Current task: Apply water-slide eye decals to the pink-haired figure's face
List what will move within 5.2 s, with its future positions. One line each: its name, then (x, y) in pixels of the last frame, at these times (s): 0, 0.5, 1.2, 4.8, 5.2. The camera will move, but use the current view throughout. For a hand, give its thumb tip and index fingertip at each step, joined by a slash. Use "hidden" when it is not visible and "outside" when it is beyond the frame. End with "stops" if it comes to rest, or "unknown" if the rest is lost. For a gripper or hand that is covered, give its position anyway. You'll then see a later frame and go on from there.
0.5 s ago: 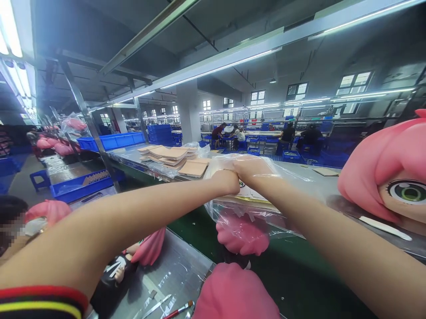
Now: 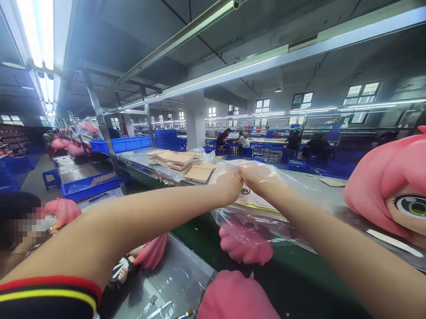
clear plastic bag of decal sheets: (253, 195) (264, 190) (249, 185) hidden hidden
right hand: (235, 176)/(238, 171) (240, 172)/(243, 165) (231, 189)/(236, 183) unknown

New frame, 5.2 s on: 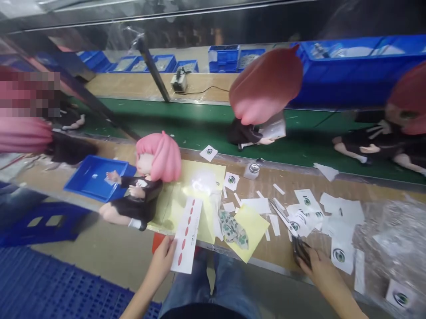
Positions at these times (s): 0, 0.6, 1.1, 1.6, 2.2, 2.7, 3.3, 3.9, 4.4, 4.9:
white decal strip with red mouths: (187, 234) (194, 190) (200, 195) (202, 198) (205, 197) (235, 198) (309, 215) (317, 220) (314, 222) (312, 226)
black-handled scissors: (294, 237) (258, 253) (213, 272) (207, 269) (207, 267) (225, 277) (293, 273) (312, 262) (319, 249) (319, 238)
left hand: (180, 236)/(179, 242) (184, 205)/(186, 207) (192, 201)/(195, 204) (193, 207)/(196, 210) (195, 205)/(198, 208) (222, 210)/(222, 211) (292, 222)/(288, 222) (305, 225)/(296, 224) stops

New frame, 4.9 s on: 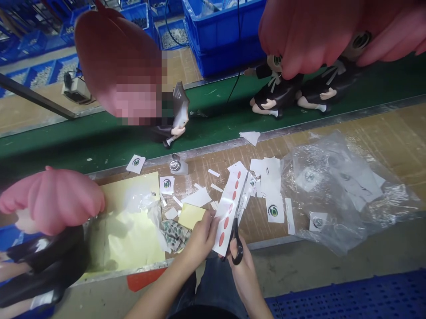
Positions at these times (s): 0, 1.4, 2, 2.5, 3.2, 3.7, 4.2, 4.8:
white decal strip with red mouths: (230, 211) (160, 244) (53, 285) (88, 208) (111, 197) (117, 196) (121, 191) (119, 185)
black-handled scissors: (236, 222) hidden (110, 240) (144, 252) (153, 213) (151, 209) (150, 204) (151, 196)
left hand: (218, 218)/(219, 218) (138, 260)/(150, 260) outside/(51, 303) (89, 205)/(109, 209) (112, 192)/(126, 196) (118, 192)/(128, 200) (121, 188)/(131, 193) (126, 178)/(137, 185)

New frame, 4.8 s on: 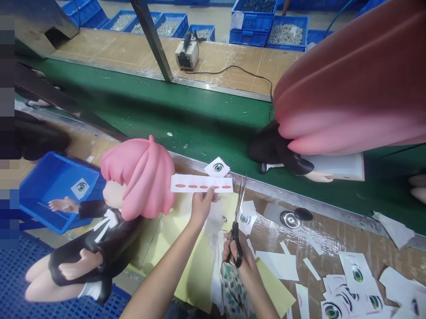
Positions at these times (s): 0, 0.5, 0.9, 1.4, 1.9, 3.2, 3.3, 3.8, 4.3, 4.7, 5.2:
white decal strip with red mouths: (202, 184) (213, 188) (217, 188) (217, 185) (213, 194) (219, 189) (221, 190) (224, 192) (222, 189) (217, 183) (222, 189)
black-handled scissors: (236, 223) (232, 238) (236, 231) (235, 225) (247, 224) (236, 251) (236, 244) (236, 235) (235, 229) (236, 230) (233, 236)
left hand: (217, 184)/(218, 194) (231, 189)/(229, 201) (234, 189)/(231, 206) (233, 187)/(231, 203) (235, 198)/(231, 216) (225, 189)/(222, 199) (226, 191)/(224, 201) (229, 194)/(227, 211) (230, 191)/(227, 203) (229, 184)/(226, 192) (233, 190)/(227, 196)
right hand: (230, 238)/(224, 237) (228, 261)/(220, 257) (229, 253)/(225, 247) (231, 242)/(227, 240) (231, 239)/(231, 235) (230, 276)/(225, 264) (229, 270)/(224, 259) (226, 261)/(225, 250) (231, 248)/(225, 241) (229, 251)/(225, 243) (228, 257)/(220, 247)

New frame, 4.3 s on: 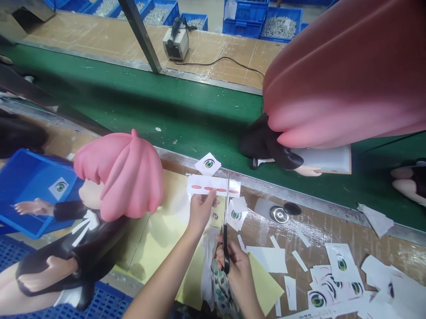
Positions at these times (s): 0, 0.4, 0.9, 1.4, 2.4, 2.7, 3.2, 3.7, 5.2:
white decal strip with red mouths: (212, 186) (206, 180) (212, 187) (219, 189) (223, 189) (225, 186) (217, 180) (225, 186) (215, 186)
black-handled scissors: (225, 226) (226, 227) (223, 233) (224, 233) (227, 228) (228, 221) (228, 220) (224, 225) outside
left hand: (219, 188)/(217, 201) (218, 181)/(216, 189) (222, 187)/(217, 193) (223, 191)/(220, 202) (224, 191)/(220, 194) (223, 187)/(219, 189) (218, 183)/(213, 186) (225, 188)/(221, 192) (216, 188)/(215, 191)
right hand: (220, 246)/(215, 238) (217, 249)/(215, 241) (217, 255)/(210, 245) (217, 258)/(213, 246) (220, 250)/(216, 242) (222, 240)/(218, 234) (222, 239)/(217, 234) (219, 246)/(213, 240) outside

